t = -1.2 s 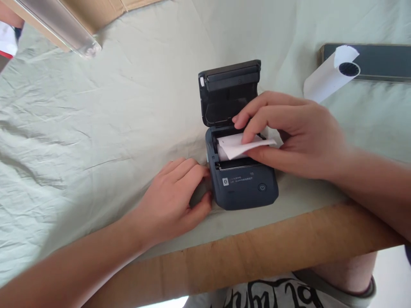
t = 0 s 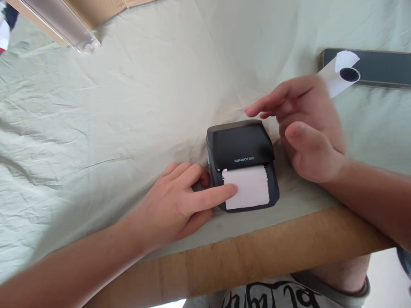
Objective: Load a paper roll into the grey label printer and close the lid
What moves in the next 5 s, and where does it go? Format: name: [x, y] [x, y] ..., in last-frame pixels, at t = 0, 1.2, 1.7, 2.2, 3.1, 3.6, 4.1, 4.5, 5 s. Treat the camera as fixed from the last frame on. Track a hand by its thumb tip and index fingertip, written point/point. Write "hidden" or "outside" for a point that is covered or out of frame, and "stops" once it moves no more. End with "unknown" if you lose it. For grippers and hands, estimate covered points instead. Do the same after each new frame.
white paper roll with narrow core: [245, 185] [247, 182] [247, 182] [247, 182] [237, 152] [253, 139] [317, 102] [292, 117] [281, 117]
left hand: [203, 187]/[227, 191] [210, 206]/[223, 158] [211, 206]/[223, 149] [201, 184]/[207, 147] [206, 187]/[211, 150] [204, 187]/[215, 154] [204, 187]/[217, 157] [206, 188]/[217, 160] [206, 187]/[218, 162]

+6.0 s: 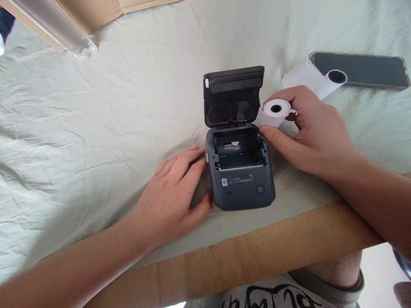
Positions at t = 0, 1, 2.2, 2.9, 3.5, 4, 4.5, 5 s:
white paper roll with wide black core: [321, 84] [309, 84] [328, 85] [342, 84] [334, 87] [349, 83] [346, 85] [334, 86]
right hand: [259, 130]/[257, 114] [299, 107]/[299, 73] [307, 94]/[311, 80] [312, 100]/[309, 83] [315, 93]/[321, 61] [314, 88]/[338, 58] [323, 77]/[332, 63] [328, 80]/[332, 63]

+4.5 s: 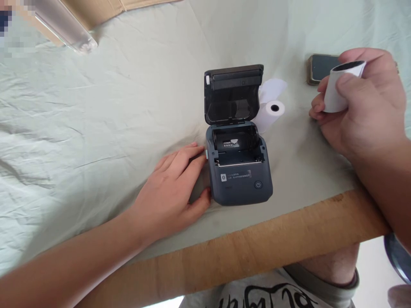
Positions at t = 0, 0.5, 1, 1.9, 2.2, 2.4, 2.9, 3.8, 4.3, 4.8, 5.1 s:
white paper roll with wide black core: [342, 86] [330, 86] [329, 86] [323, 87] [279, 117] [243, 141] [238, 155] [238, 159] [243, 177] stops
left hand: [203, 184]/[212, 160] [204, 185]/[212, 161] [203, 184]/[209, 160] [204, 185]/[210, 160] [203, 185]/[211, 160] [203, 185]/[210, 159] [201, 184]/[214, 149] [203, 188]/[235, 183] [199, 186]/[232, 182] [200, 180]/[222, 160] [200, 183]/[215, 147]
right hand: [320, 78]/[329, 64] [325, 80]/[329, 64] [326, 84]/[322, 86] [320, 88]/[320, 87] unknown

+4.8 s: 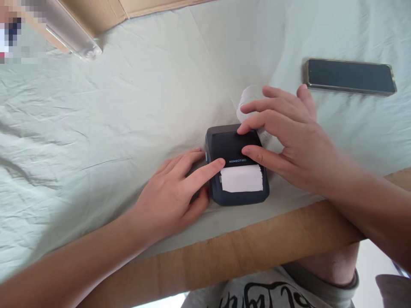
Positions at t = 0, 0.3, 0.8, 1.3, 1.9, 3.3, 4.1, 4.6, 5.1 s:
white paper roll with wide black core: [241, 178] [241, 178] [241, 178] [241, 178] [241, 178] [241, 178] [234, 154] [232, 153] [256, 138]
left hand: [200, 182]/[222, 163] [201, 185]/[214, 150] [195, 196]/[215, 157] [202, 200]/[216, 150] [211, 209]/[213, 147] [213, 200]/[211, 149] [212, 199]/[209, 152] [208, 199]/[210, 151] [211, 200]/[214, 144]
right hand: [243, 144]/[236, 136] [254, 143]/[256, 152] [253, 148]/[277, 167] [251, 146]/[277, 164] [251, 145]/[278, 163] [240, 151]/[278, 150] [245, 136]/[241, 139] [239, 147]/[238, 146] unknown

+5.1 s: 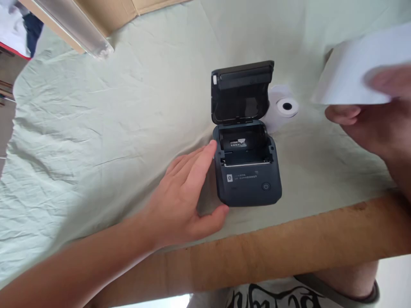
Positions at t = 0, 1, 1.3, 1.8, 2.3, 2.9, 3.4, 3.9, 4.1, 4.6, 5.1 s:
grey label printer: [247, 163] [242, 172] stops
white paper roll with narrow core: [283, 111] [283, 111] [283, 111] [283, 111] [279, 116] [287, 153] [285, 150] [285, 143] [281, 146] [287, 143] [264, 132]
white paper roll with wide black core: [271, 135] [333, 100] [330, 92] hidden hidden [323, 100] stops
left hand: [221, 199]/[226, 141] [220, 201]/[230, 178] [221, 202]/[230, 176] [221, 202]/[230, 175] [224, 202]/[230, 175] [221, 200]/[227, 174] [219, 201]/[228, 174] [218, 200]/[228, 174] [218, 200]/[227, 174] [222, 201]/[230, 174] [225, 204]/[231, 175]

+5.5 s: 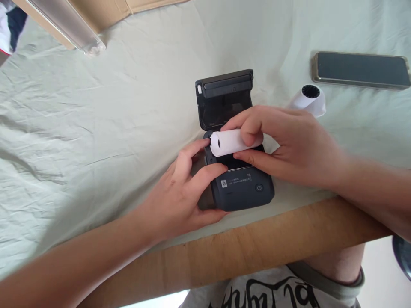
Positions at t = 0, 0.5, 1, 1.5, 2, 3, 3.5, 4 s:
grey label printer: [239, 168] [239, 168] [239, 168] [238, 166] [239, 165] [241, 164] [241, 163] [241, 159]
white paper roll with narrow core: [235, 142] [237, 145] [236, 151] [236, 161] [242, 182] [247, 184] stops
left hand: [219, 199]/[225, 170] [217, 198]/[226, 172] [219, 198]/[224, 169] [218, 205]/[235, 182] [218, 200]/[234, 183] [222, 200]/[235, 158] [223, 199]/[235, 159] [228, 204]/[238, 159]
right hand: [240, 147]/[252, 148] [246, 151]/[248, 152] [245, 149]/[251, 156] [257, 155]/[256, 155] [262, 134]/[245, 122] unknown

